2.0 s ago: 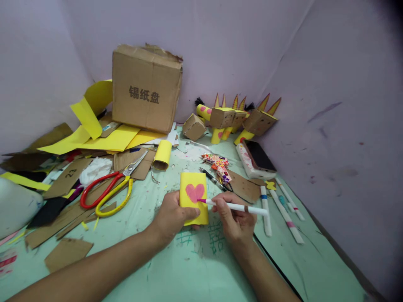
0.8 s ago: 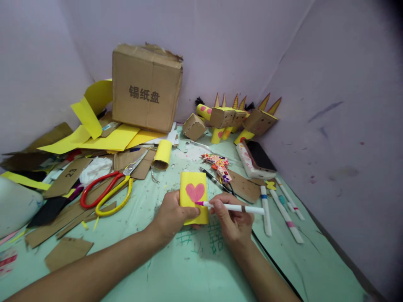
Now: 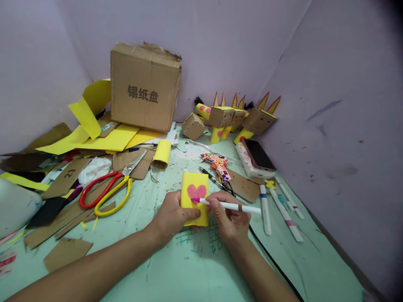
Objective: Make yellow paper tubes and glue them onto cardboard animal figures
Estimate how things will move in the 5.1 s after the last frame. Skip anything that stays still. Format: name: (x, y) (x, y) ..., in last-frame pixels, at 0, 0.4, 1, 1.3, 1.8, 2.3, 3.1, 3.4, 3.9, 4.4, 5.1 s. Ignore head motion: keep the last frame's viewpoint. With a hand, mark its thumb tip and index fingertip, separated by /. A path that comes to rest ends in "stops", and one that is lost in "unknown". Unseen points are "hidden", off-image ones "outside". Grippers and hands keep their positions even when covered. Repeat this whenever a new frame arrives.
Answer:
white marker with pink tip: (227, 206) (227, 204) (228, 205) (227, 205) (232, 203) (231, 203) (230, 204) (236, 202) (233, 204) (232, 204) (237, 203)
right hand: (213, 199)/(207, 203) (212, 198)/(205, 201) (213, 198)/(207, 204) (212, 198)/(205, 204) (217, 195)/(211, 199) (216, 197)/(210, 201) (215, 197)/(209, 201) (222, 195)/(215, 199) (217, 196)/(211, 196) (216, 196)/(210, 199) (221, 196)/(216, 200)

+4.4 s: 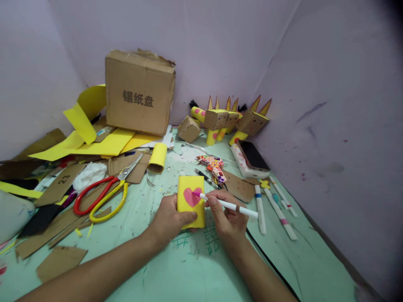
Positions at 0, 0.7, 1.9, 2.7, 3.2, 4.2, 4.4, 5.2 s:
yellow paper tube with pink heart: (191, 201) (191, 201) (190, 201) (190, 201) (190, 201) (190, 201) (191, 200) (187, 191)
white marker with pink tip: (227, 205) (231, 204) (231, 203) (235, 203) (240, 204) (234, 202) (239, 201) (213, 202)
left hand: (200, 215)/(199, 206) (202, 216)/(199, 206) (200, 216)/(198, 207) (200, 215)/(197, 207) (200, 215)/(197, 206) (201, 215)/(198, 206) (201, 215)/(199, 206) (198, 208)/(200, 184)
right hand: (210, 197)/(205, 201) (216, 197)/(211, 202) (215, 195)/(211, 196) (220, 194)/(215, 197) (224, 194)/(218, 198) (219, 193)/(214, 197) (226, 192)/(220, 188) (195, 204)/(200, 181)

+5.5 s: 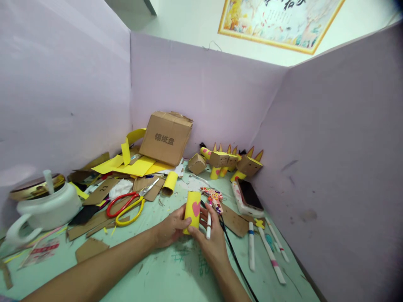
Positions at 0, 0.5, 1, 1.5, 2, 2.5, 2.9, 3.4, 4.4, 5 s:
yellow paper tube with pink heart: (193, 212) (191, 213) (193, 213) (191, 218) (199, 231) (199, 227) (198, 221) (192, 207) (185, 198) (185, 198)
white marker with pink tip: (208, 224) (204, 226) (207, 227) (224, 217) (222, 218) (227, 219) (226, 217) (209, 221) (210, 223) (199, 217)
left hand: (195, 220)/(203, 208) (195, 231)/(202, 208) (199, 226)/(201, 214) (192, 219)/(197, 216) (199, 239)/(204, 225) (198, 239)/(203, 225) (197, 231)/(202, 218) (193, 213)/(197, 206) (165, 191)/(165, 178) (160, 189)/(159, 192)
right hand: (191, 227)/(204, 203) (188, 229)/(201, 204) (193, 226)/(201, 211) (214, 212)/(215, 204) (207, 216)/(213, 202) (220, 207)/(214, 204) (219, 208)/(216, 204) (192, 224)/(201, 208) (199, 225)/(205, 210) (193, 216)/(196, 205)

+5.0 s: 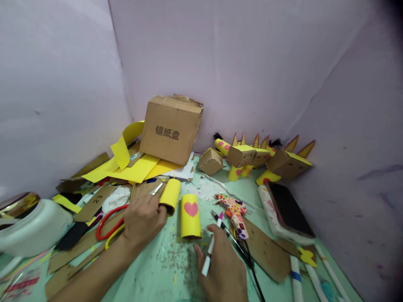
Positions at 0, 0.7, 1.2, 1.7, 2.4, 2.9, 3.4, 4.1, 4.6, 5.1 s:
plain yellow paper tube: (169, 196) (177, 220) (176, 220) (176, 219) (176, 219) (176, 219) (176, 219) (176, 219) (176, 219) hidden
cardboard animal head with horns: (210, 162) (210, 162) (210, 162) (210, 162) hidden hidden hidden (206, 181) (207, 184) (207, 184)
left hand: (159, 203)/(159, 205) (165, 238)/(169, 242) unknown
right hand: (204, 244)/(208, 227) (205, 246)/(200, 240) unknown

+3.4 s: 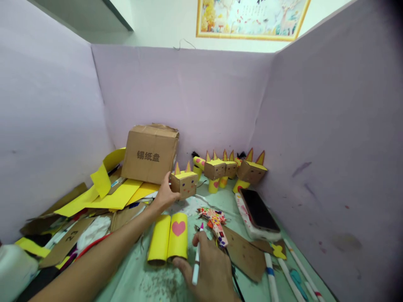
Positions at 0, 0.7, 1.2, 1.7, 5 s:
yellow paper tube with pink heart: (178, 237) (178, 237) (178, 237) (178, 235) (187, 234)
white marker with pink tip: (198, 255) (199, 257) (199, 257) (196, 257) outside
plain yellow paper tube: (159, 239) (159, 239) (159, 239) hidden (164, 229)
right hand: (181, 259)/(192, 247) (181, 256)/(195, 246) (180, 255)/(194, 245) (184, 252)/(191, 248) outside/(310, 294)

